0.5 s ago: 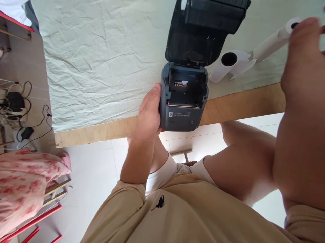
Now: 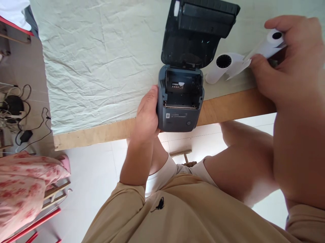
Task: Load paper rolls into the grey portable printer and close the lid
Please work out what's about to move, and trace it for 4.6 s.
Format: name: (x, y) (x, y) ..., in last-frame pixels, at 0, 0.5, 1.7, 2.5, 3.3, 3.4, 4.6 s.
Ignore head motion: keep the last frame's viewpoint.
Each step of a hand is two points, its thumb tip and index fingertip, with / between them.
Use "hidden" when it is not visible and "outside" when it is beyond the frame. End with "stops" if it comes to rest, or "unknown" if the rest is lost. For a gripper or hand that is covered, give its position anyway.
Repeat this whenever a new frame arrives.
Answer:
left hand: (147, 78)/(164, 85) (170, 82)/(174, 90) (181, 108)/(173, 86) (170, 95)/(171, 85) (169, 94)/(171, 84) (167, 91)/(172, 84) (150, 80)/(162, 93)
right hand: (242, 66)/(258, 25) (193, 93)/(188, 76) (211, 85)/(216, 98) (185, 102)/(210, 109) (185, 101)/(211, 108) (186, 101)/(211, 107) (186, 105)/(221, 101)

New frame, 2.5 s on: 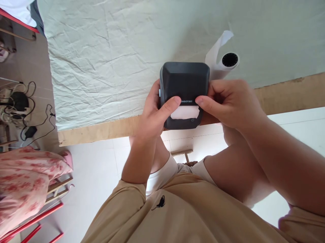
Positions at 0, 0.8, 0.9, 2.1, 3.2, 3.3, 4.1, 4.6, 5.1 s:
thick white paper roll with narrow core: hidden hidden hidden hidden (307, 27) (298, 34) (274, 40) stops
thin white paper roll with wide black core: (225, 66) (225, 66) (225, 66) (225, 66) (225, 66) (225, 66) (223, 67) (223, 73) (221, 70)
left hand: (175, 93)/(175, 83) (173, 92)/(174, 83) (172, 89)/(176, 82) (154, 78)/(165, 92) (142, 71)/(174, 86) (142, 72)/(173, 86) (149, 70)/(172, 85) stops
right hand: (189, 100)/(214, 108) (189, 100)/(214, 107) (189, 99)/(215, 106) (190, 103)/(225, 99) (281, 30)/(293, 26) (258, 51)/(279, 37) (211, 84)/(216, 55) (215, 86)/(210, 58) (214, 85)/(212, 51)

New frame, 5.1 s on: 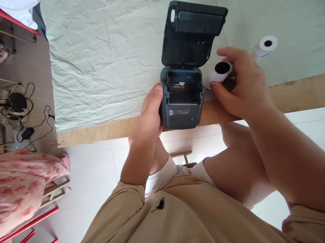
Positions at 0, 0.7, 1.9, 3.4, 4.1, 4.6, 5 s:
thin white paper roll with wide black core: (218, 74) (224, 69) (185, 97) hidden hidden (181, 95) (243, 56)
left hand: (148, 73)/(171, 88) (150, 74)/(171, 87) (188, 108)/(174, 75) (175, 86)/(178, 81) (148, 82)/(170, 78) (144, 80)/(172, 78) (160, 80)/(173, 84)
right hand: (212, 87)/(210, 55) (213, 80)/(221, 43) (210, 85)/(219, 23) (189, 99)/(189, 68) (192, 109)/(196, 70) (181, 95)/(181, 68) (214, 73)/(215, 45)

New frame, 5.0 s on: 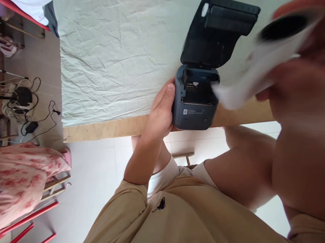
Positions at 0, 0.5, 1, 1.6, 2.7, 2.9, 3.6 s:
thick white paper roll with narrow core: (278, 55) (278, 55) (278, 55) (263, 63) (213, 92) (198, 101) hidden
thin white paper roll with wide black core: (274, 54) (241, 72) (229, 76) stops
right hand: (231, 72)/(234, 44) (214, 86)/(226, 71) unknown

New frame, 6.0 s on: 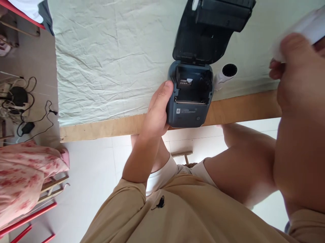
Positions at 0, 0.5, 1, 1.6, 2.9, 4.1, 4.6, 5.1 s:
thick white paper roll with narrow core: (302, 32) (262, 53) stops
thin white paper roll with wide black core: (225, 75) (225, 75) (223, 79) (201, 80) hidden hidden (191, 90) (196, 93)
left hand: (157, 68)/(184, 86) (159, 67)/(183, 82) (159, 69)/(184, 86) (183, 82)/(182, 86) (186, 98)/(180, 73) (158, 76)/(177, 75) (160, 70)/(178, 81) (166, 76)/(183, 77)
right hand: (275, 37)/(276, 25) (253, 68)/(261, 31) (214, 95)/(210, 69) (198, 90)/(193, 75) (201, 98)/(196, 67) (196, 116)/(205, 63) (212, 72)/(207, 70) (196, 101)/(196, 76)

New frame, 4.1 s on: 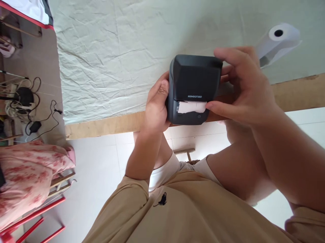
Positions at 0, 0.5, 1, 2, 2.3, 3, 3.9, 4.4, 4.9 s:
thick white paper roll with narrow core: (272, 43) (272, 43) (272, 43) (272, 43) (272, 43) (254, 54) (195, 93) hidden hidden
thin white paper roll with wide black core: hidden (193, 86) (198, 88) (228, 70) (227, 73) stops
left hand: (159, 72)/(179, 71) (161, 66)/(180, 77) (167, 71)/(185, 73) (165, 68)/(177, 80) (154, 69)/(178, 76) (179, 73)/(183, 80) (193, 96)/(179, 64) (184, 87)/(178, 68) (189, 77)/(185, 72)
right hand: (197, 112)/(207, 57) (215, 66)/(209, 65) (197, 97)/(198, 71) (214, 88)/(218, 61) (242, 65)/(272, 17) (234, 71)/(249, 40) (222, 62)/(222, 20) (232, 90)/(229, 104) (204, 96)/(221, 116)

